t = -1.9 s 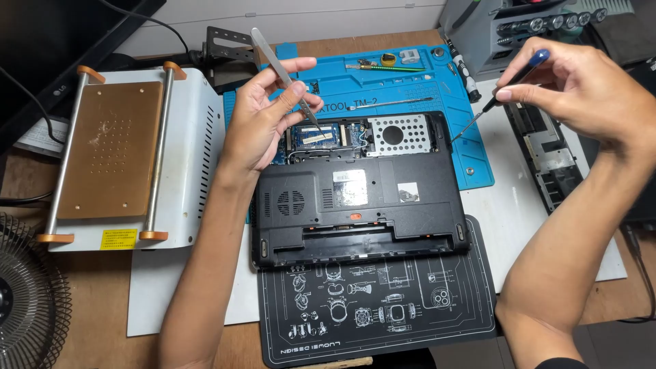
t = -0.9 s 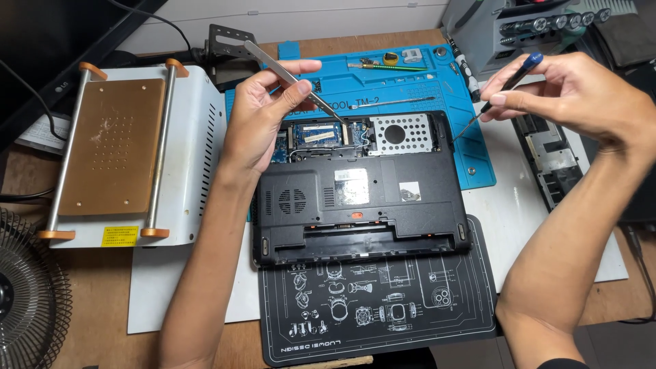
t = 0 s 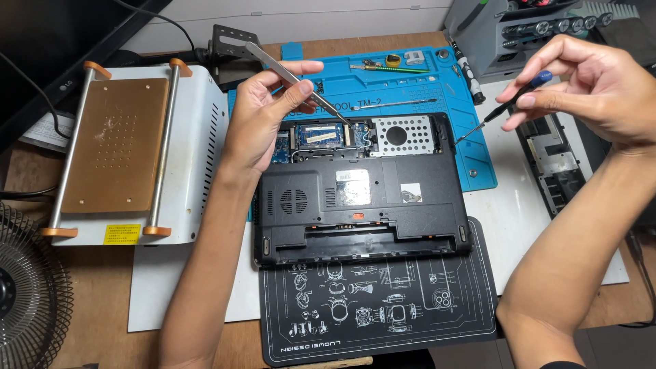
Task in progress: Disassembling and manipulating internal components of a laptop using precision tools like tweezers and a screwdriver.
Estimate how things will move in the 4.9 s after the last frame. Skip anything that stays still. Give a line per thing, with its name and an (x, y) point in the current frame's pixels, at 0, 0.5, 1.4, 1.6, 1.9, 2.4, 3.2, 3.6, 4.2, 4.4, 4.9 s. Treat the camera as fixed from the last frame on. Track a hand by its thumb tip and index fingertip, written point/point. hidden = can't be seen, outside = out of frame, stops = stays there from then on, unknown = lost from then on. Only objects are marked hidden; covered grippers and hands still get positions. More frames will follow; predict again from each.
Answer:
metal tweezers: (297, 83) (297, 83) (300, 84) (299, 85) (301, 86) (305, 84) (309, 85) (312, 87) stops
black screwdriver with blue cap: (502, 108) (501, 104) (504, 105) (500, 102) (499, 102) (501, 100) (498, 98) (506, 94) (503, 50) (485, 57) (480, 60)
left hand: (311, 84)/(318, 69) (312, 84)/(319, 68) (313, 86)/(321, 71) (314, 87)/(322, 71) (313, 85)/(321, 69) (304, 77)/(314, 69) (311, 86)/(314, 71) (315, 88)/(318, 75) (321, 90)/(323, 79) stops
right hand: (527, 103)/(529, 84) (529, 94)/(527, 77) (522, 99)/(530, 76) (529, 86)/(526, 69) (526, 88)/(523, 68) (522, 95)/(523, 73) (516, 96)/(519, 65) (529, 73)/(542, 52) (604, 2)/(565, 8) (578, 3)/outside (550, 16)/(553, 5)

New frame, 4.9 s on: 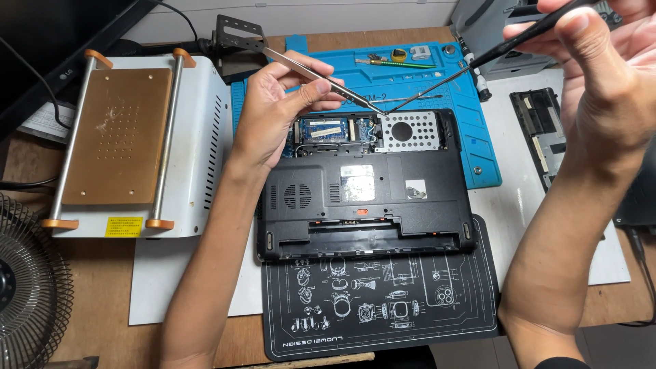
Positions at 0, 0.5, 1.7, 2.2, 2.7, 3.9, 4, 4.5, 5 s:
metal tweezers: (324, 82) (324, 83) (278, 82) (279, 83) (269, 80) (275, 81) stops
black screwdriver with blue cap: (492, 55) (490, 58) (495, 56) (491, 59) (492, 63) (409, 103) (410, 101) (407, 107) (406, 109)
left hand: (331, 83)/(331, 74) (330, 83)/(329, 77) (282, 81)/(282, 78) (285, 83)/(284, 79) (274, 79)/(274, 75) stops
right hand: (567, 10)/outside (568, 9)/outside (548, 17)/outside (545, 17)/(555, 8) (518, 30)/(546, 6) (417, 87)/(437, 69) (420, 82)/(433, 66) (410, 101)/(439, 77) (420, 95)/(432, 84)

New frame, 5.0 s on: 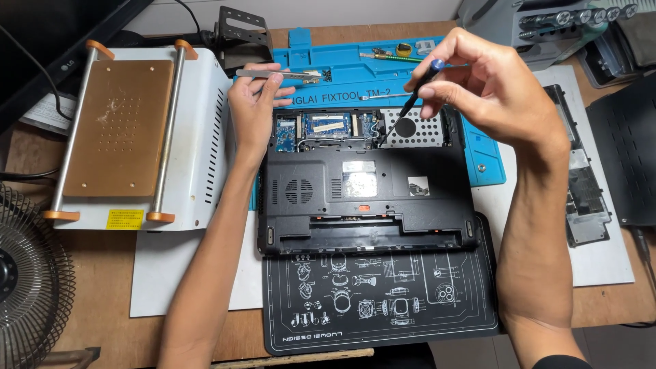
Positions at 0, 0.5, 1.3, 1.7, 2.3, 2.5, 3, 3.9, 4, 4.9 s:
metal tweezers: (277, 75) (277, 74) (277, 75) (277, 74) (278, 76) (278, 75) (280, 74) (317, 102) stops
left hand: (279, 73)/(280, 69) (277, 72)/(278, 66) (277, 72)/(278, 68) (277, 74)/(279, 68) (277, 73)/(280, 67) (278, 73)/(280, 67) (281, 71)/(283, 63) (310, 96)/(317, 89) (310, 98)/(317, 89) (315, 102)/(318, 92)
right hand: (424, 89)/(437, 77) (422, 85)/(424, 71) (417, 91)/(420, 70) (417, 91)/(416, 64) (416, 90)/(415, 65) (419, 86)/(416, 71) (416, 92)/(423, 72) (418, 86)/(411, 62) (416, 88)/(415, 65) (417, 86)/(415, 69)

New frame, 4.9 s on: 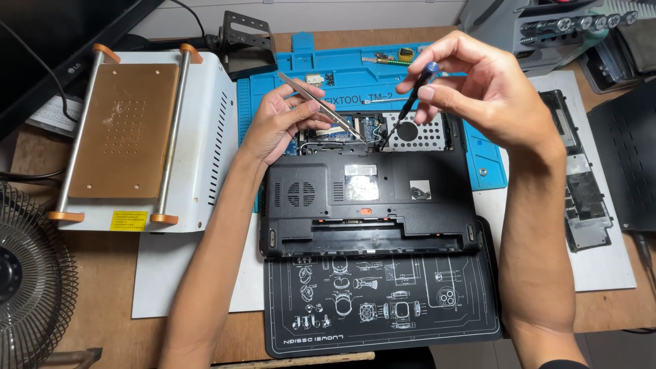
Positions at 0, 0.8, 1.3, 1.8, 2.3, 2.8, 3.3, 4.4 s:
black screwdriver with blue cap: (409, 106) (409, 106) (406, 106) (408, 107) (409, 100) (447, 51) (447, 57) (434, 68)
right hand: (419, 91)/(418, 75) (416, 97)/(417, 77) (413, 98)/(415, 76) (411, 96)/(414, 80) (425, 83)/(416, 67) (489, 17)/outside (488, 11)/(502, 1) (464, 44)/(475, 20)

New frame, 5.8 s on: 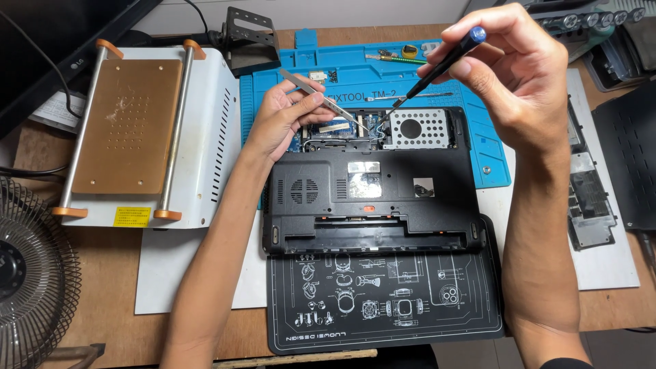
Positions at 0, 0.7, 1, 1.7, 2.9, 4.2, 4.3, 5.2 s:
metal tweezers: (325, 100) (299, 79) (261, 77) (255, 77) (265, 78) stops
black screwdriver with blue cap: (430, 77) (432, 83) (431, 84) (430, 85) hidden (377, 278) (360, 283) (382, 271)
left hand: (322, 97)/(323, 91) (296, 77)/(293, 71) (267, 72)/(264, 72) (259, 74)/(259, 73) (271, 77)/(270, 76) stops

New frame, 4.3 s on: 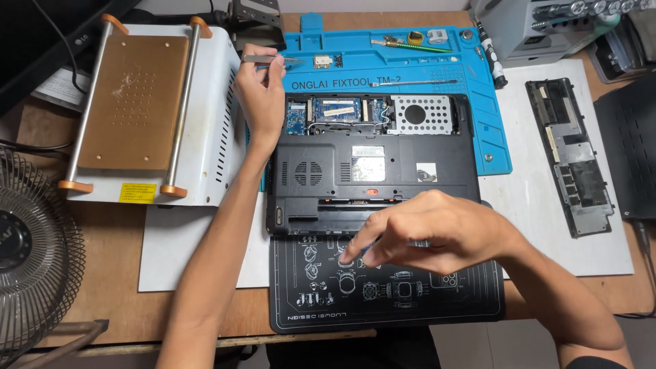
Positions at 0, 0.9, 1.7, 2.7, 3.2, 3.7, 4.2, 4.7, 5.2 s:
metal tweezers: (271, 59) (270, 59) (271, 60) (271, 59) (272, 59) (272, 59) (273, 59) (272, 57) (326, 79)
black screwdriver with blue cap: (366, 254) (388, 242) (386, 238) (387, 240) (383, 235) (384, 231) (374, 223) (430, 148) (503, 59)
left hand: (278, 57)/(277, 56) (278, 56)/(276, 57) (278, 56)/(276, 57) (278, 56)/(277, 57) (279, 56)/(277, 57) (280, 57)/(278, 56) (279, 56)/(277, 56) (279, 56)/(278, 55) (327, 77)/(325, 72)
right hand: (377, 266)/(403, 254) (399, 261)/(401, 246) (404, 244)/(398, 250) (402, 251)/(402, 247) (398, 242)/(394, 241) (399, 244)/(395, 238) (393, 227)/(383, 225) (457, 142)/(471, 99) (547, 41)/(583, 1)

